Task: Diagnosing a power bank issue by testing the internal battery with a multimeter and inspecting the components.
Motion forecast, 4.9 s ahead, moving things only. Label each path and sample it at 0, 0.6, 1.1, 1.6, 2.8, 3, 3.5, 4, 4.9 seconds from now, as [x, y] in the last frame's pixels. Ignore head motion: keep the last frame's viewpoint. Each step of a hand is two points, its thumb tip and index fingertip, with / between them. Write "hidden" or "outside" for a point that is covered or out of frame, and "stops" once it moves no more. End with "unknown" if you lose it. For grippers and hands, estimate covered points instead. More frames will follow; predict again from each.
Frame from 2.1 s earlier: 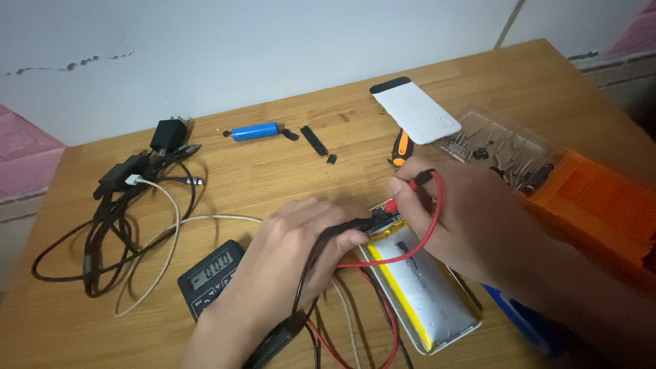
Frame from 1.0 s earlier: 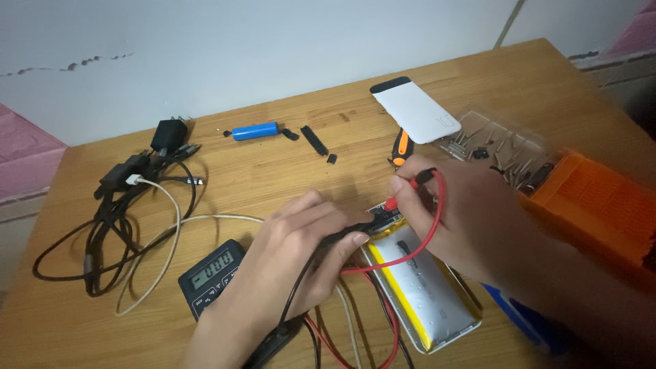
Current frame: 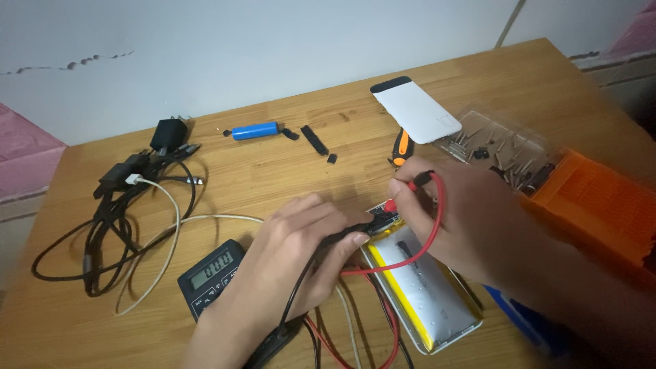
right hand: [403, 183]/[403, 200] [398, 187]/[403, 197] [401, 185]/[406, 200] [402, 186]/[403, 200] [397, 191]/[400, 200] stops

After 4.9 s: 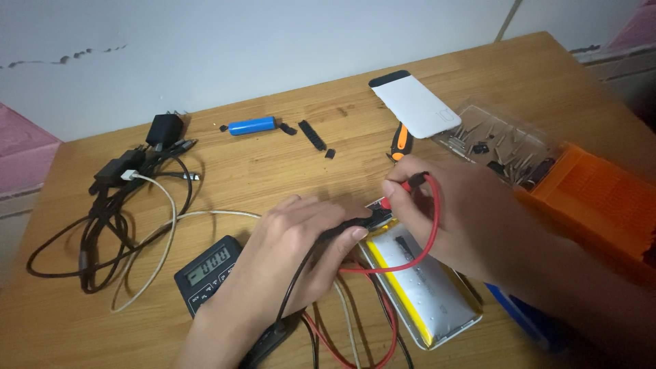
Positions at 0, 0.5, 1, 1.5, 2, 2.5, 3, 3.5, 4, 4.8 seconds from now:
red multimeter probe: [404, 190] [404, 190] [405, 189] [407, 186] [408, 185] [410, 182] stops
left hand: [364, 231]/[353, 235] [365, 231]/[364, 224] [365, 230]/[340, 240] [365, 231]/[365, 219] [364, 231]/[367, 218] [366, 232]/[371, 217] [364, 233]/[370, 215] [368, 230]/[372, 215] [366, 230]/[366, 225] [365, 231]/[367, 222]
right hand: [394, 189]/[398, 200] [397, 186]/[399, 198] [398, 186]/[400, 197] [397, 179]/[398, 195] [401, 175]/[405, 194] [405, 174]/[416, 196] [403, 170]/[416, 194] [405, 172]/[411, 191] [405, 169]/[418, 195] [404, 171]/[412, 192]

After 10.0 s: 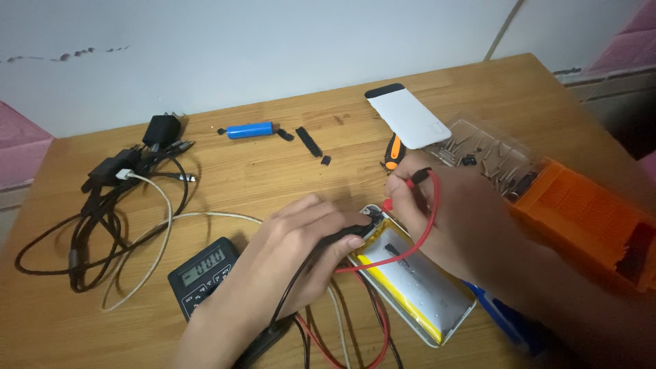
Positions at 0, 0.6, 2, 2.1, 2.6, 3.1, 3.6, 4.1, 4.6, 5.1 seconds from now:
red multimeter probe: [405, 189] [405, 188] [401, 192] [401, 192] [401, 192] [400, 194] [399, 197] [400, 196] [401, 197] [398, 203]
black multimeter probe: [350, 231] [350, 231] [345, 225] [345, 225] [345, 225] [345, 225] [343, 227] [343, 227] [337, 227] [326, 228]
left hand: [363, 240]/[367, 227] [362, 240]/[367, 225] [358, 234]/[359, 226] [358, 235]/[360, 225] [357, 233]/[362, 225] [357, 234]/[360, 224] [357, 234]/[352, 237] [357, 234]/[358, 232] [354, 230]/[349, 236] [336, 222]/[329, 241]
right hand: [400, 181]/[405, 198] [399, 181]/[405, 198] [398, 185]/[410, 210] [397, 185]/[410, 208] [398, 185]/[407, 208] [396, 186]/[405, 209] [395, 189]/[408, 211] [394, 191]/[407, 211] [395, 190]/[412, 213] [390, 196]/[395, 219]

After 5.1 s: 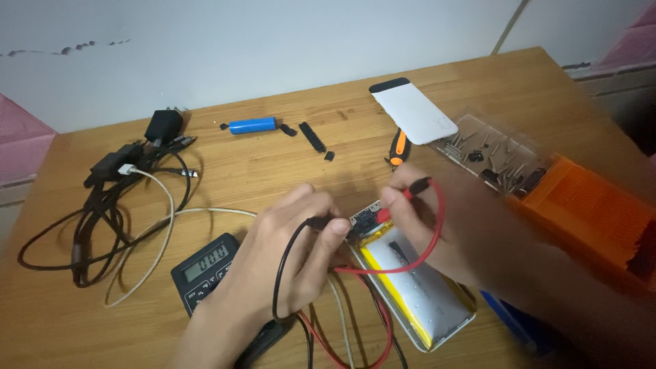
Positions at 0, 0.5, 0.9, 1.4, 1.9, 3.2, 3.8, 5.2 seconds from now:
red multimeter probe: [403, 199] [399, 200] [390, 208] stops
right hand: [395, 192]/[400, 216] [391, 197]/[394, 219] [380, 207]/[384, 222] stops

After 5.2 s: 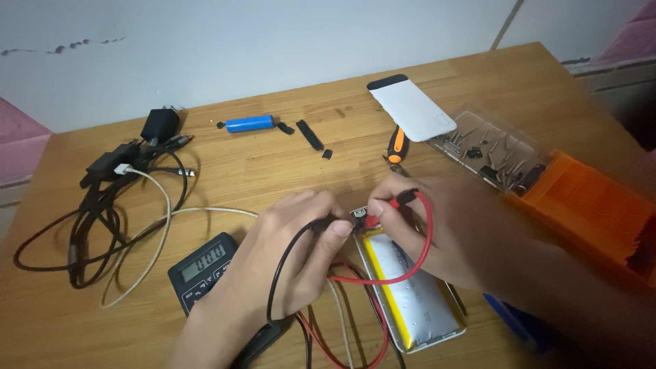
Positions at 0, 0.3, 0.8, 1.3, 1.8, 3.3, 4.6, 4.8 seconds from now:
red multimeter probe: [390, 207] [389, 205] [388, 210] [384, 209] [385, 195] [392, 183] stops
black multimeter probe: [333, 222] [333, 222] [333, 225] [335, 221] [339, 211] [310, 188] [322, 189] [322, 189]
left hand: [346, 221]/[336, 238] [345, 222]/[336, 237] [350, 226]/[339, 238] [356, 224]/[341, 233] [354, 210]/[348, 221] [316, 179]/[320, 201] [327, 183]/[329, 205] [326, 183]/[328, 208]
right hand: [377, 207]/[386, 222] [378, 208]/[384, 215] [379, 213]/[386, 227] [373, 213]/[382, 213] [375, 197]/[384, 202] [380, 180]/[379, 190] stops

